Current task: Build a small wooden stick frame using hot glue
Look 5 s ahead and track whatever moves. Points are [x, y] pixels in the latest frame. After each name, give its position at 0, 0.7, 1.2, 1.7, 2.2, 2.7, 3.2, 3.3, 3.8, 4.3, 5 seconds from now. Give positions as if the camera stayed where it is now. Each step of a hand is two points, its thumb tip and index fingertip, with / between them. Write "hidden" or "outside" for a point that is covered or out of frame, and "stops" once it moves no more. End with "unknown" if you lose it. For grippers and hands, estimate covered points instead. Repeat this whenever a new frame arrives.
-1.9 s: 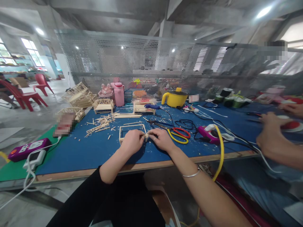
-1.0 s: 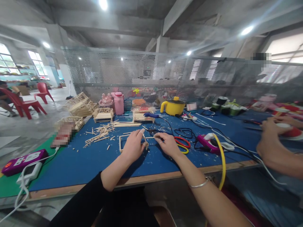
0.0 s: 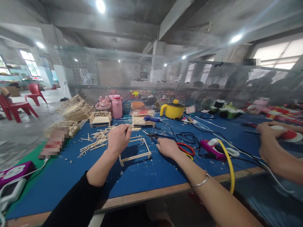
thin wooden stick: [135, 124] [143, 127] [144, 127] [142, 126] [144, 127] [144, 128] [138, 133] [126, 126] [142, 139] [109, 148] [132, 156]
blue-handled cutting pliers: [155, 137] [146, 117] [160, 120] [151, 138] [152, 139] [151, 141] [160, 132] [160, 135] hidden hidden hidden
left hand: [130, 126]/[131, 129] [139, 132]/[141, 137] [140, 131]/[141, 139] [139, 130]/[138, 141] [140, 133]/[139, 143] [141, 132]/[134, 143] [139, 132]/[134, 140] [128, 129]/[131, 129] [137, 141]/[143, 129] [109, 152]/[111, 147] [120, 158]/[121, 157]
right hand: [156, 144]/[160, 145] [154, 124]/[158, 131] [156, 138]/[144, 116] [158, 153]/[146, 132] [159, 151]/[147, 133] [157, 151]/[149, 138] [161, 148]/[153, 140] [161, 146]/[158, 142] [147, 141]/[144, 136] [147, 150]/[146, 153] [149, 150]/[143, 148]

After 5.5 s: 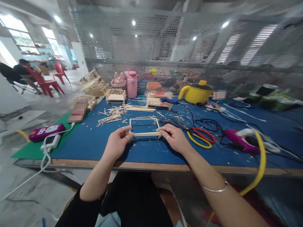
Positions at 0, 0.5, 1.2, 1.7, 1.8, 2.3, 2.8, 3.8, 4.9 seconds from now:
thin wooden stick: [145, 134] [145, 133] [144, 133] [146, 133] [146, 132] [146, 133] [145, 132] [155, 133] [156, 133]
left hand: [135, 132]/[133, 128] [133, 130]/[133, 128] [134, 131]/[133, 133] [135, 132]/[134, 134] [136, 132]/[134, 134] [136, 132]/[134, 134] [134, 130]/[133, 132] [145, 137]/[152, 132] [146, 137]/[152, 131]
right hand: [161, 131]/[156, 132] [159, 131]/[158, 131] [158, 131]/[155, 132] [170, 139]/[164, 132] [169, 137]/[163, 127] [160, 136]/[158, 130] [159, 134]/[157, 133] [162, 137]/[159, 126] [178, 111]/[176, 103]

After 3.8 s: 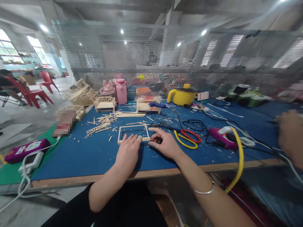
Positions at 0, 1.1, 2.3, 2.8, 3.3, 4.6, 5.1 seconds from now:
thin wooden stick: [144, 139] [145, 138] [146, 138] [146, 139] [145, 135] [121, 147] [124, 151]
blue hot glue gun: [157, 105] [157, 105] [161, 91] [173, 127] [175, 128] [169, 129] [171, 118]
left hand: [134, 144]/[141, 137] [135, 143]/[142, 137] [135, 144]/[142, 137] [134, 143]/[142, 138] [137, 134]/[141, 136] [121, 146]/[121, 150] [124, 148]/[119, 155]
right hand: [151, 141]/[148, 131] [164, 115]/[162, 108] [159, 95]/[160, 96] [176, 127]/[172, 135] [179, 126]/[175, 136] [172, 128]/[175, 137] [171, 117]/[176, 128]

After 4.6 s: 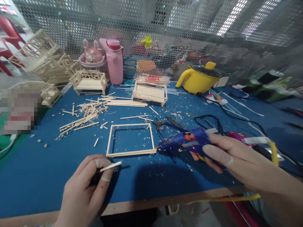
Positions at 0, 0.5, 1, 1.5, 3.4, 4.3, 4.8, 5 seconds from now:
thin wooden stick: [111, 166] [117, 175] [127, 172] [128, 174] [135, 168] [133, 150] [140, 149] [142, 149]
blue hot glue gun: [188, 143] [203, 132] [136, 135] [135, 137] [159, 91] stops
left hand: [111, 168]/[111, 170] [115, 169]/[106, 182] [113, 166]/[104, 183] [113, 169]/[104, 183] [113, 181]/[119, 169] [100, 162]/[101, 149] [128, 152]/[130, 149] [128, 151]/[131, 150]
right hand: [198, 145]/[196, 156] [209, 134]/[209, 151] [139, 138]/[151, 153] [137, 141]/[143, 151] [155, 171]/[147, 163] [156, 149]/[153, 151] [154, 149]/[152, 151] [156, 150]/[150, 145]

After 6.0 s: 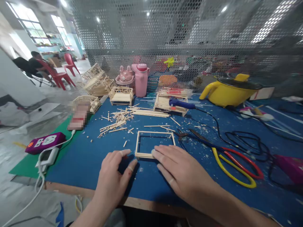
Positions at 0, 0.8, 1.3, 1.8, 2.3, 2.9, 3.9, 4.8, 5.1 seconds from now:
thin wooden stick: [145, 155] [144, 156] [172, 160] [172, 160] [172, 160] [172, 160] [154, 158] [154, 158] [155, 153]
left hand: [133, 161]/[131, 152] [135, 156]/[136, 156] [147, 166]/[153, 156] [171, 180]/[172, 158] [170, 179]/[171, 157] [138, 167]/[138, 144] [136, 158]/[129, 139] [136, 163]/[129, 141] [136, 155]/[125, 134]
right hand: [162, 163]/[151, 155] [158, 158]/[149, 155] [196, 171]/[189, 163] [189, 173]/[182, 158] [190, 174]/[186, 158] [198, 175]/[194, 163] [178, 163]/[177, 142] [179, 165]/[179, 146] [179, 158]/[182, 139]

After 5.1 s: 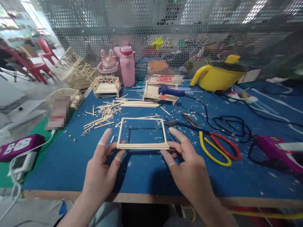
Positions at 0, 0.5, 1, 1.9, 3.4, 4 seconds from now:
rectangular wooden stick frame: [143, 134] [158, 131] [179, 123] [170, 121] [147, 140] [148, 140]
thin wooden stick: [143, 146] [158, 143] [179, 134] [170, 131] [147, 150] [147, 152]
left hand: [122, 151]/[108, 129] [117, 144]/[110, 129] [194, 191]/[166, 150] [203, 211]/[196, 164] [124, 152]/[124, 143] [129, 151]/[127, 149]
right hand: [166, 149]/[170, 129] [180, 145]/[189, 130] [200, 142]/[216, 125] [192, 140]/[208, 121] [167, 155]/[169, 139] [170, 154]/[165, 149]

